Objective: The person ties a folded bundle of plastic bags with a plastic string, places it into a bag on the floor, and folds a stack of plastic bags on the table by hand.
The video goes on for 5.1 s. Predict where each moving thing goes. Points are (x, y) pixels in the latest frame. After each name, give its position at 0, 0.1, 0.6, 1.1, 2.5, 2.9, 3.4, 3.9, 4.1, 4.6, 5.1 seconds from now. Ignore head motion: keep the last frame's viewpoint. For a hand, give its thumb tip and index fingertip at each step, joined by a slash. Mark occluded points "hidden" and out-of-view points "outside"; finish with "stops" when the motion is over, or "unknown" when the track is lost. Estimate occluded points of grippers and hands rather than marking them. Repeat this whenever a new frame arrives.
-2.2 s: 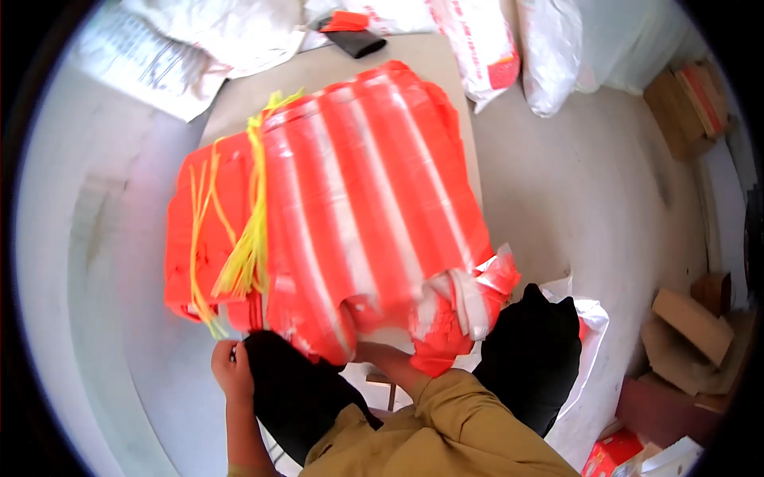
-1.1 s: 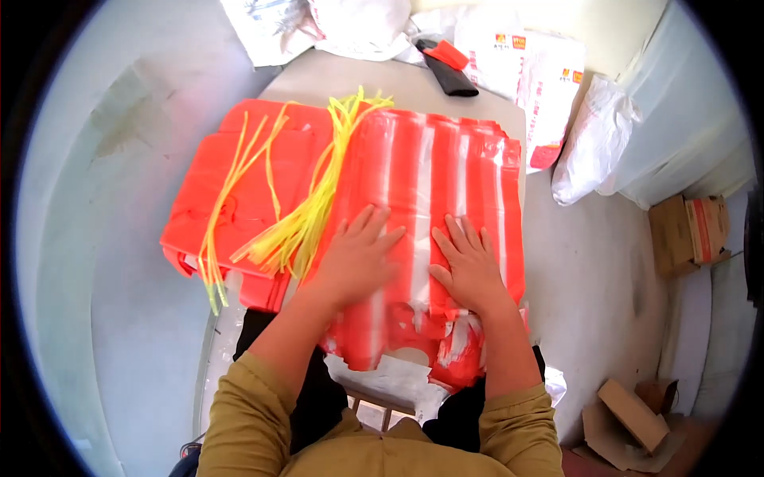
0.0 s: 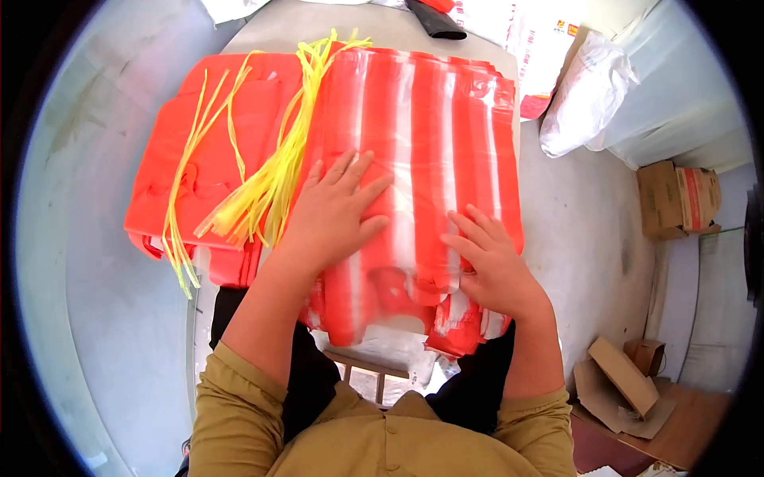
left hand: (382, 218)/(385, 175) (379, 216)/(382, 173) (407, 239)/(411, 209) (415, 248)/(420, 237) (306, 200)/(320, 187) (320, 205)/(317, 182) (343, 276)/(318, 202) (328, 306)/(332, 233) (337, 296)/(339, 220) (379, 238)/(372, 200) (404, 235)/(408, 187)
right hand: (466, 273)/(451, 241) (463, 278)/(444, 247) (451, 252)/(449, 241) (442, 258)/(439, 248) (459, 232)/(453, 222) (462, 228)/(457, 219) (442, 247)/(440, 238) (431, 285)/(421, 277) (425, 286)/(419, 282) (434, 292)/(426, 285) (436, 294)/(428, 285)

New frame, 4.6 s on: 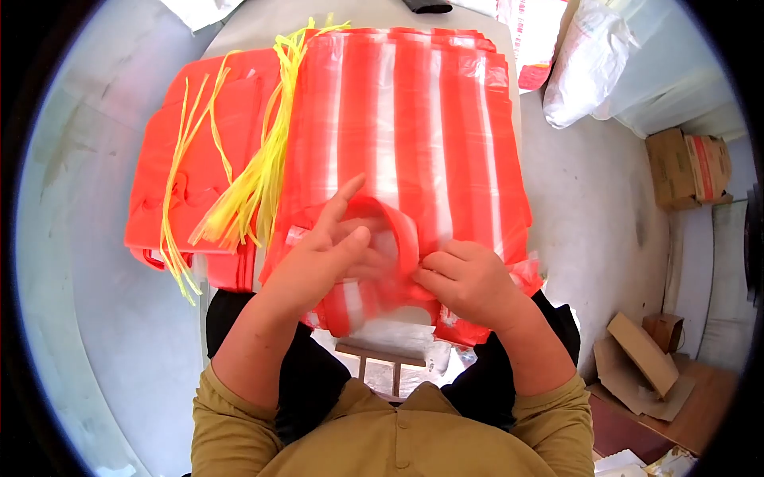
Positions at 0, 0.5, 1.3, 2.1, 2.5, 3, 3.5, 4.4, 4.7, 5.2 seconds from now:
thin batch of red-and-white striped plastic bags: (403, 157) (404, 160) (405, 157) (405, 157) (417, 163) (430, 167) (435, 168) (434, 174) stops
left hand: (365, 230)/(358, 189) (389, 225)/(393, 170) (389, 220)/(399, 202) (389, 254)/(401, 228) (392, 245)/(393, 235) (393, 232)/(394, 224) (395, 231)/(396, 223) (395, 233)/(392, 229) stops
right hand: (435, 282)/(425, 275) (437, 284)/(426, 275) (418, 276)/(407, 268) (412, 252)/(415, 244) (517, 206)/(517, 190) (531, 237)/(515, 211) (531, 291)/(501, 291) (545, 308)/(497, 281) (530, 306)/(499, 295) (527, 249)/(501, 244)

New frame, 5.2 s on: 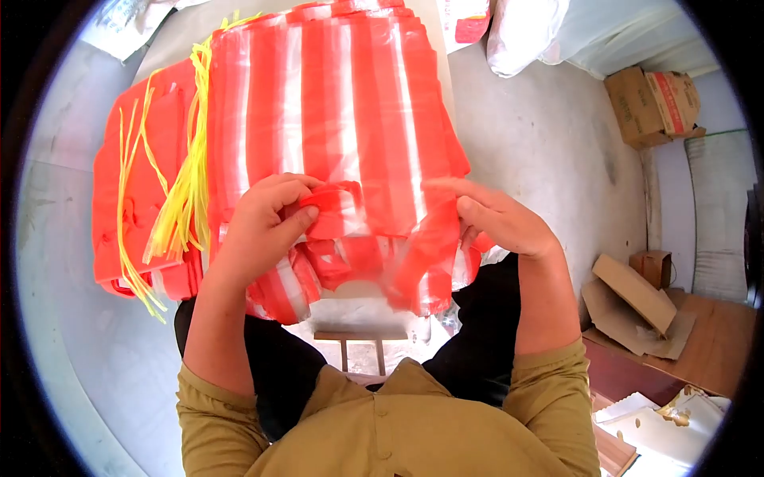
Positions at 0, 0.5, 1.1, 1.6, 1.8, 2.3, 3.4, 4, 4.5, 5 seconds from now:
thin batch of red-and-white striped plastic bags: (334, 137) (337, 138) (327, 143) (320, 143) (315, 141) (313, 139) (304, 129) (308, 129) (309, 128) (302, 130)
left hand: (312, 210)/(310, 205) (314, 210)/(311, 207) (320, 217)/(315, 209) (310, 243)/(323, 230) (311, 244)/(323, 231) (314, 260)/(325, 243) (316, 268)/(312, 258) (314, 260)/(317, 248) (310, 242)/(312, 231) (312, 212)/(305, 212)
right hand: (457, 196)/(431, 196) (446, 234)/(431, 239) (418, 274)/(402, 268) (384, 232)/(376, 246) (385, 228)/(379, 245) (382, 174)/(369, 202) (347, 172)/(332, 187) (355, 201)/(347, 173) (354, 207)/(338, 189) (352, 214)/(340, 194)

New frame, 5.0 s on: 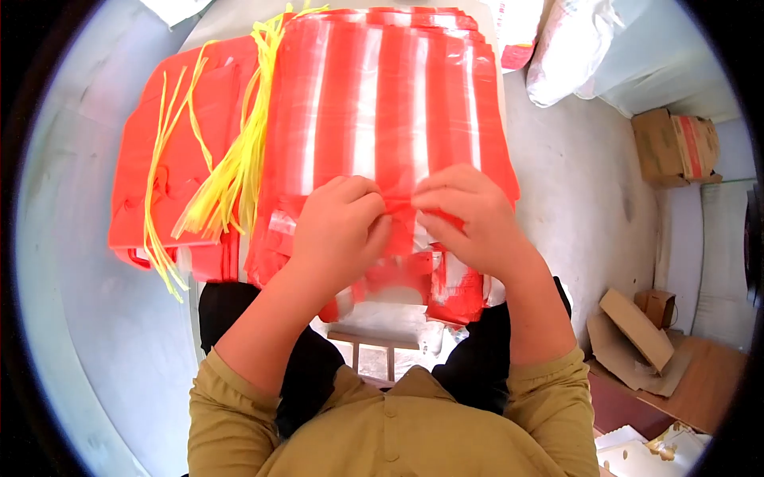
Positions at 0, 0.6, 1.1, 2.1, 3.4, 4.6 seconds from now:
thin batch of red-and-white striped plastic bags: (387, 134) (389, 127) (394, 125) (391, 149) (378, 156) (396, 152)
left hand: (383, 215)/(377, 213) (388, 232)/(395, 207) (377, 232)/(396, 201) (316, 220)/(307, 209) (279, 222)/(279, 201) (289, 220)/(279, 222)
right hand: (424, 223)/(416, 203) (427, 233)/(409, 215) (432, 230)/(416, 207) (445, 202)/(460, 210) (504, 231)/(496, 190) (503, 210)/(498, 197)

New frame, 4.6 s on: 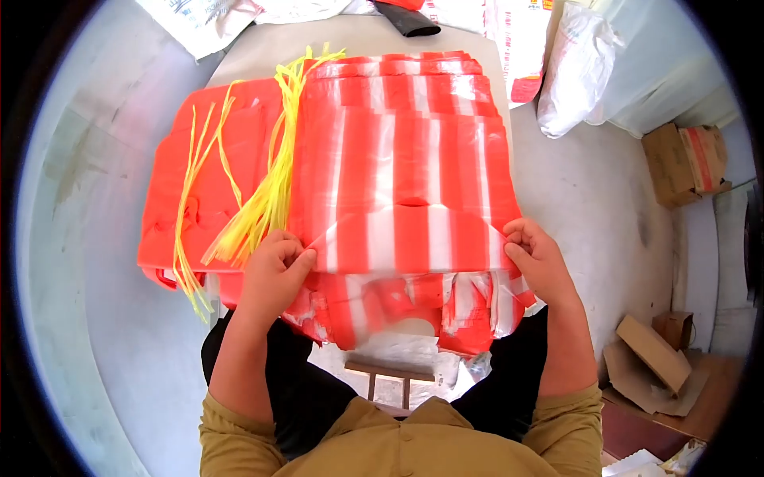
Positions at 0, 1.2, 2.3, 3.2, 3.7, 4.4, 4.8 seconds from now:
left hand: (313, 256)/(304, 257) (350, 228)/(347, 212) (351, 257)/(373, 225) (309, 243)/(315, 231) (313, 216)/(316, 208) (316, 215)/(316, 188) (315, 215)/(319, 195)
right hand: (508, 247)/(504, 235) (424, 212)/(424, 202) (462, 251)/(435, 223) (519, 244)/(508, 233) (504, 225)/(501, 193) (501, 213)/(496, 199) (499, 217)/(494, 206)

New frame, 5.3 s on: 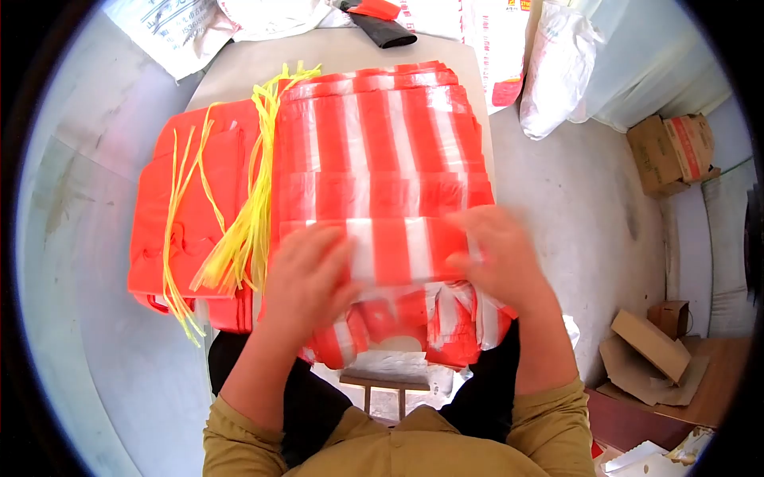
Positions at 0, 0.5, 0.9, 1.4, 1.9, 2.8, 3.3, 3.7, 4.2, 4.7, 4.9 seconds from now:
thin batch of red-and-white striped plastic bags: (384, 235) (383, 238) (384, 242) (403, 222) (399, 214) (401, 226) (405, 227) (405, 231) (406, 236) (413, 248) (415, 247)
left hand: (354, 276)/(347, 237) (323, 281)/(327, 240) (293, 247)/(282, 222) (360, 241)/(373, 207) (333, 237)/(347, 210) (382, 291)/(366, 221) (390, 307)/(371, 230) (390, 304)/(398, 254) (401, 317)/(409, 285) (407, 337)/(415, 310) (409, 337)/(418, 310)
right hand: (453, 258)/(453, 217) (443, 276)/(418, 235) (483, 240)/(488, 218) (417, 245)/(395, 213) (459, 220)/(442, 203) (431, 228)/(445, 184) (402, 241)/(419, 186) (400, 243)/(386, 215) (408, 232)/(397, 203) (447, 213)/(440, 179) (402, 247)/(386, 222)

